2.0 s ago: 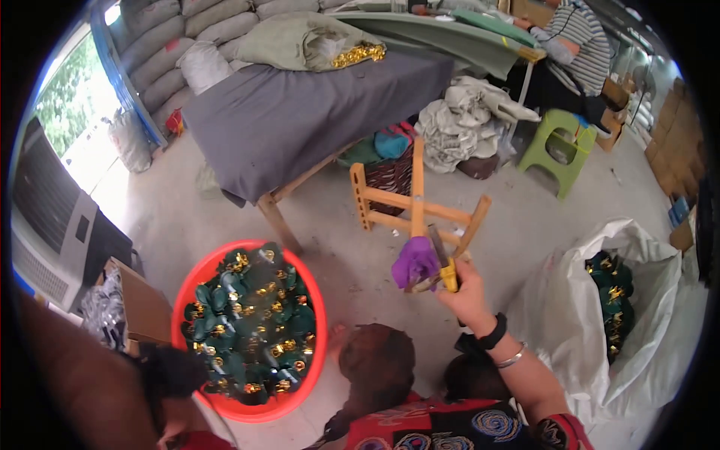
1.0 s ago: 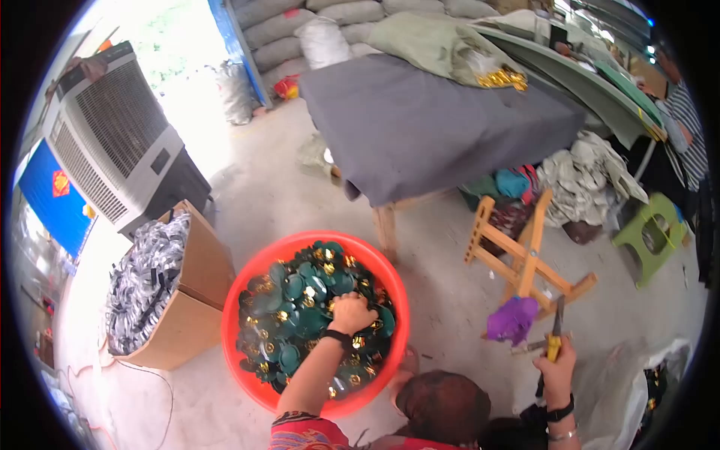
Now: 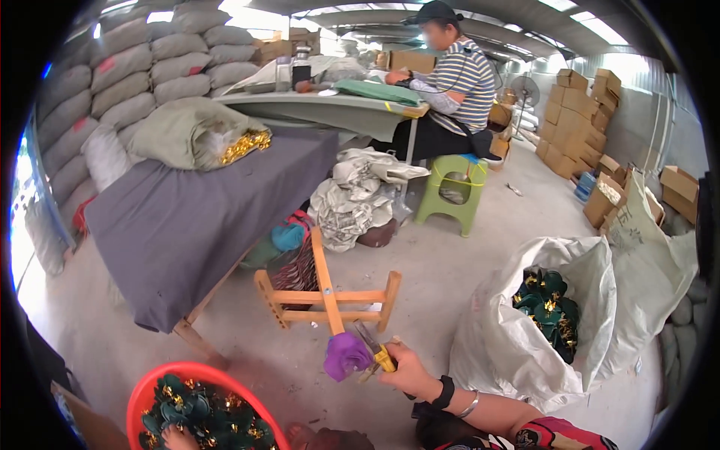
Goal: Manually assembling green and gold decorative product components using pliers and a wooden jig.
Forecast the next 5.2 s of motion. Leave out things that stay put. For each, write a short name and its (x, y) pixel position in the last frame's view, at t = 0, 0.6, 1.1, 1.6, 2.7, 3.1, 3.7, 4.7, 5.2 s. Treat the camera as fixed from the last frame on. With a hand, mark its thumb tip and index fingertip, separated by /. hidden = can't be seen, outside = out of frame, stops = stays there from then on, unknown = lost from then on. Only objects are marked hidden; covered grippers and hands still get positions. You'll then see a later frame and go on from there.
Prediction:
yellow-handled pliers: (382, 355) (382, 352) (383, 354) (385, 352) (384, 353) (382, 354) (380, 359) (400, 342) (383, 358)
short rod punch: (370, 371) (372, 368) (371, 370) (373, 370) (372, 370) (371, 371) (370, 376) (386, 359) (374, 374)
left hand: (179, 430)/(174, 432) (206, 434)/(198, 432) (205, 431)/(196, 420) (209, 432)/(199, 424) (206, 434)/(200, 428) (207, 433)/(200, 427) (206, 433)/(200, 428) (190, 413)/(186, 411) (207, 430)/(204, 428)
right hand: (376, 376)/(376, 356) (379, 373)/(382, 355) (378, 374)/(382, 356) (379, 373)/(383, 355) (381, 371)/(381, 353) (379, 373)/(379, 353) (376, 377)/(376, 359) (393, 367)/(389, 350) (379, 376)/(382, 359)

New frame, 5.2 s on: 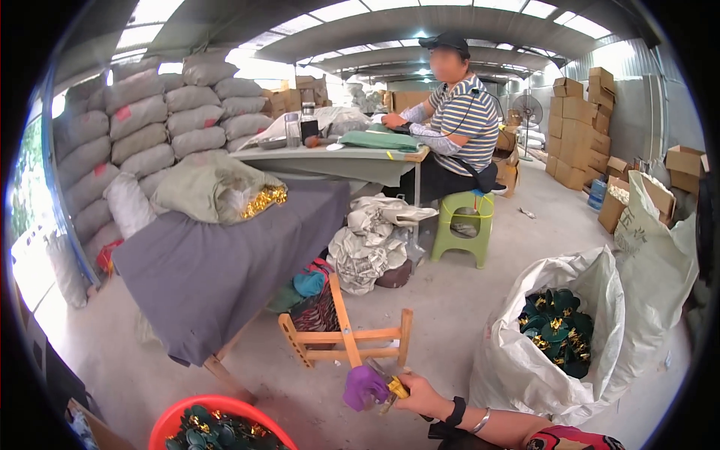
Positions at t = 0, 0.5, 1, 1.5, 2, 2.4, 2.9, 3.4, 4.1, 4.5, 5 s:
yellow-handled pliers: (396, 387) (401, 382) (409, 348) (366, 361) (415, 289) (390, 337) (422, 342) (417, 362) (411, 374) (411, 354) (364, 353)
short rod punch: (388, 402) (389, 399) (387, 353) (372, 340) (365, 351) (365, 349) (393, 351) (397, 378) (397, 387) (390, 356) (369, 331)
green and gold ornament base: hidden hidden (357, 375) (360, 374) (367, 372) (369, 370) (366, 340) hidden hidden hidden hidden
green and gold ornament base: hidden hidden hidden hidden hidden hidden hidden hidden hidden (345, 370) (360, 366)
left hand: outside outside/(211, 446) (358, 380)/(344, 360) (366, 376)/(356, 355) (368, 368)/(362, 366) (367, 373)/(362, 368) (379, 346)/(376, 333) (279, 407)/(269, 393) (231, 447)/(225, 439) (345, 375)/(329, 351) (362, 370)/(352, 352)
right hand: (392, 402)/(395, 388) (392, 401)/(395, 385) (400, 368)/(398, 346) (373, 368)/(364, 350) (405, 310)/(402, 276) (396, 358)/(386, 337) (408, 355)/(413, 341) (409, 379)/(404, 360) (409, 387)/(414, 373) (400, 368)/(399, 347) (369, 364)/(362, 343)

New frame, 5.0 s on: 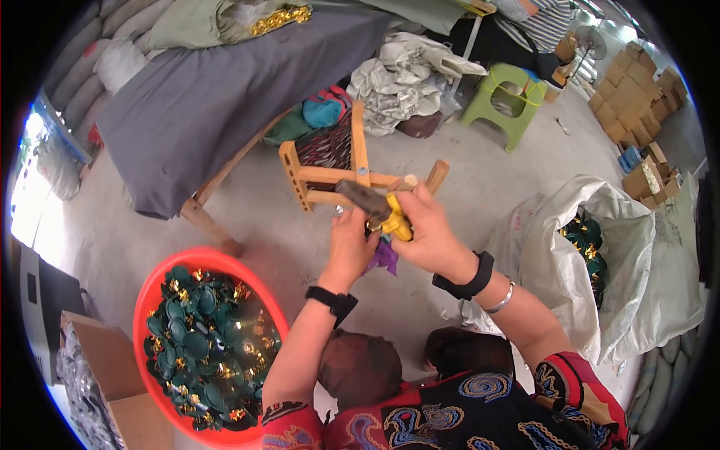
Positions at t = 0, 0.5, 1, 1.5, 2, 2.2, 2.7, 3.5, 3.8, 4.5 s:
yellow-handled pliers: (390, 217) (369, 245) (419, 214) (379, 216) (432, 240) (436, 243) (445, 248) (455, 225) (397, 230) (520, 172)
short rod punch: (404, 188) (378, 216) (376, 215) (389, 191) (401, 222) (406, 235) (417, 266) (422, 224) (404, 202) (387, 211)
left hand: (373, 237)/(366, 212) (373, 247)/(371, 233) (379, 232)/(370, 231) (371, 238)/(368, 230) (593, 200)/(576, 162) (529, 225)/(523, 187) (195, 351)/(177, 344) (363, 259)/(382, 243) (366, 260)/(382, 242) (387, 233)/(378, 230)
right hand: (394, 234)/(391, 204) (377, 258)/(369, 222) (451, 229)/(435, 192) (383, 241)/(386, 216) (425, 272)/(417, 250) (448, 257)/(450, 233) (432, 272)/(428, 245) (429, 243)/(435, 210) (396, 246)/(389, 213) (471, 199)/(475, 157)

